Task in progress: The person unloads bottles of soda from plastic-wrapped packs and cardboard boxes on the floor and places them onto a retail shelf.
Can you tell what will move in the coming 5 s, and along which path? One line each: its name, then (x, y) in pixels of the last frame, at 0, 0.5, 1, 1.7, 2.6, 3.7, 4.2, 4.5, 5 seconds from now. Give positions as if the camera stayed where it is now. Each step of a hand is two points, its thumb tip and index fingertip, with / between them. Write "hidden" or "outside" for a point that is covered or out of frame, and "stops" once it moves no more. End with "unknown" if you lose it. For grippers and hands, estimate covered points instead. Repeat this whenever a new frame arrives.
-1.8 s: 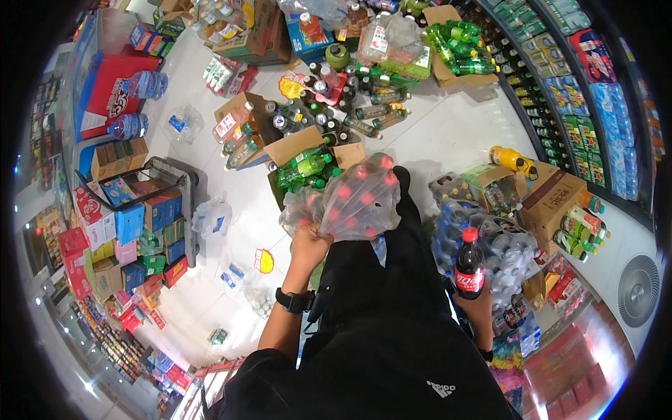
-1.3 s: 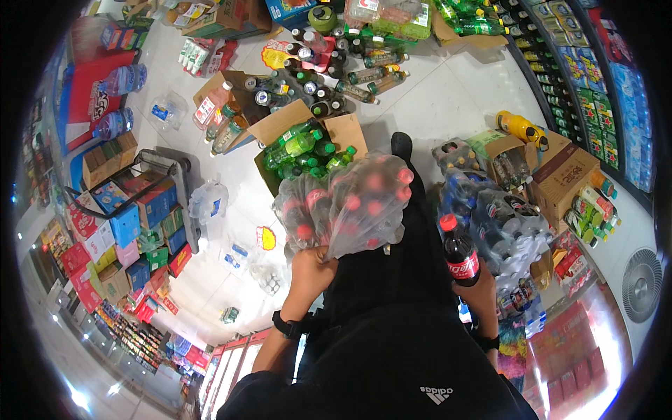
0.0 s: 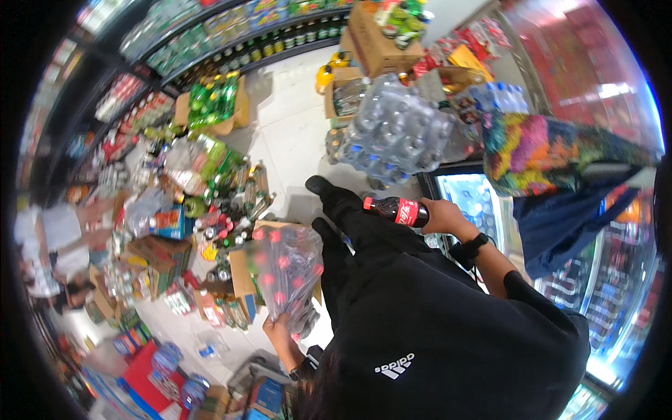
plastic-wrapped pack of Coca-Cola bottles: (287, 271) (277, 269) (274, 254) (271, 224) (233, 169) (255, 172) (276, 153) (278, 154) (274, 175)
Coca-Cola bottle with red cap: (399, 211) (435, 269) (413, 266) (431, 258) (419, 170) (214, 52) (226, 66) (224, 72) (229, 87)
left hand: (286, 314)/(282, 305) (270, 309)/(262, 298) (260, 288)/(256, 284) (253, 247)/(251, 241) (209, 193)/(210, 186) (252, 172)/(255, 179) (275, 150)/(279, 152) (280, 158)/(282, 159) (276, 186)/(275, 195)
right hand: (424, 230)/(422, 207) (439, 290)/(448, 288) (413, 288)/(421, 287) (427, 273)/(430, 272) (433, 198)/(436, 206) (225, 37)/(223, 38) (232, 49)/(225, 55) (230, 58)/(224, 61) (235, 76)/(228, 79)

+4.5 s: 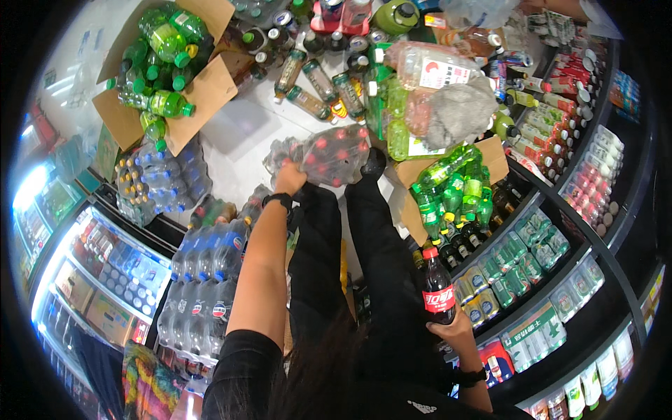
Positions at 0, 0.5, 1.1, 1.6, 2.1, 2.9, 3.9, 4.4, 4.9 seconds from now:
plastic-wrapped pack of Coca-Cola bottles: (323, 156) (312, 126) (296, 127) stops
Coca-Cola bottle with red cap: (438, 290) (420, 273) (380, 266) (295, 216) (288, 220) (289, 223) (297, 220) (283, 225) outside
Coca-Cola bottle with red cap: hidden hidden hidden hidden hidden (335, 133) (341, 133) (359, 170) outside
left hand: (305, 172)/(304, 168) (287, 128)/(283, 114) (298, 200)/(297, 194) (300, 215)/(304, 212) (296, 227)/(300, 223) (299, 230)/(303, 225) (305, 228)/(311, 223) (298, 236)/(292, 227) outside
right hand: (429, 325)/(442, 306) (411, 307)/(426, 285) (374, 294)/(390, 268) (341, 200)/(337, 198) (347, 125)/(348, 119) (327, 127)/(334, 120) (325, 136)/(331, 128) (365, 188)/(378, 180) outside

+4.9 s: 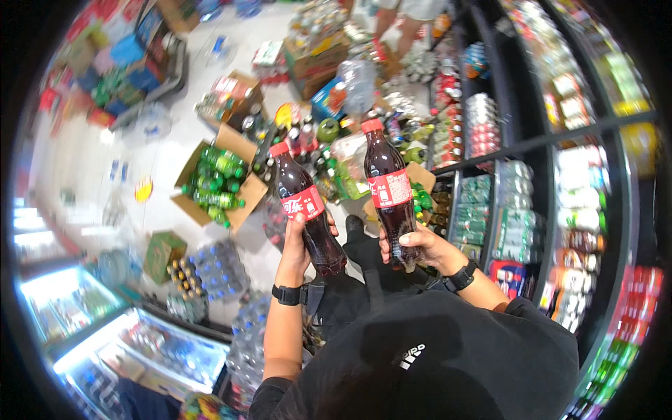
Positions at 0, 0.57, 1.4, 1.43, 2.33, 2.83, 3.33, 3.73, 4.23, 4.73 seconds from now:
Coca-Cola bottle with red cap: (307, 210) (481, 245) (564, 264) (566, 264) (651, 216) (647, 240) (648, 250) stops
Coca-Cola bottle with red cap: (391, 194) (540, 275) (564, 306) (564, 308) (536, 355) (536, 350) (542, 339) (543, 328) (540, 337) (554, 335)
left hand: (299, 213)/(320, 209) (483, 252)/(480, 249) (576, 252)/(555, 275) (578, 256)/(556, 273) unknown
right hand: (403, 240)/(383, 233) (523, 328)/(502, 307) (546, 341)/(538, 318) (546, 342)/(538, 317) (514, 363)/(520, 339) (515, 358)/(520, 331) (523, 352)/(524, 326) (524, 344)/(524, 318) (519, 352)/(520, 327) (536, 348)/(536, 324)

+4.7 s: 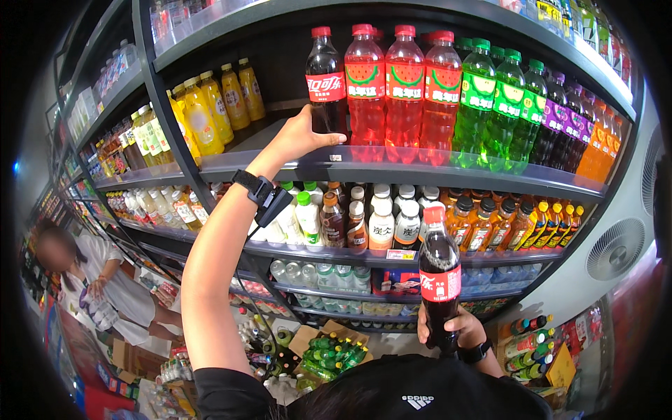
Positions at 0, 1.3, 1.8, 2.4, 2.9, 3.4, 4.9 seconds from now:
Coca-Cola bottle with red cap: (440, 281) (347, 296) (347, 308) (328, 310) (309, 302) (262, 242) (301, 89)
left hand: (343, 138)/(320, 106) (330, 298)/(366, 299) (326, 305)/(365, 311) (308, 311)/(351, 321) (296, 318)/(331, 300) (244, 250)/(278, 238) (311, 84)/(312, 81)
right hand: (449, 327)/(422, 318) (550, 399)/(575, 386) unknown

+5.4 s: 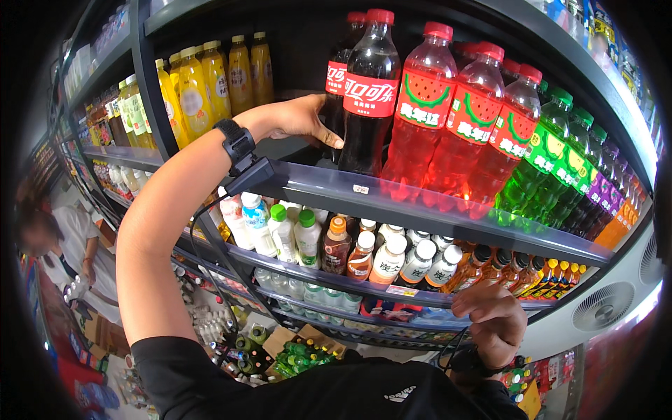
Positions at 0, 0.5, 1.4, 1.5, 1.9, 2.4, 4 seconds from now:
left hand: (339, 145)/(347, 109) (341, 155)/(360, 128) (241, 207)/(255, 190) (247, 287)/(252, 278) outside unknown
right hand: (476, 329)/(470, 317) (478, 324)/(473, 317) (376, 339)/(365, 350) (359, 345)/(347, 362) (329, 390)/(325, 403) outside outside

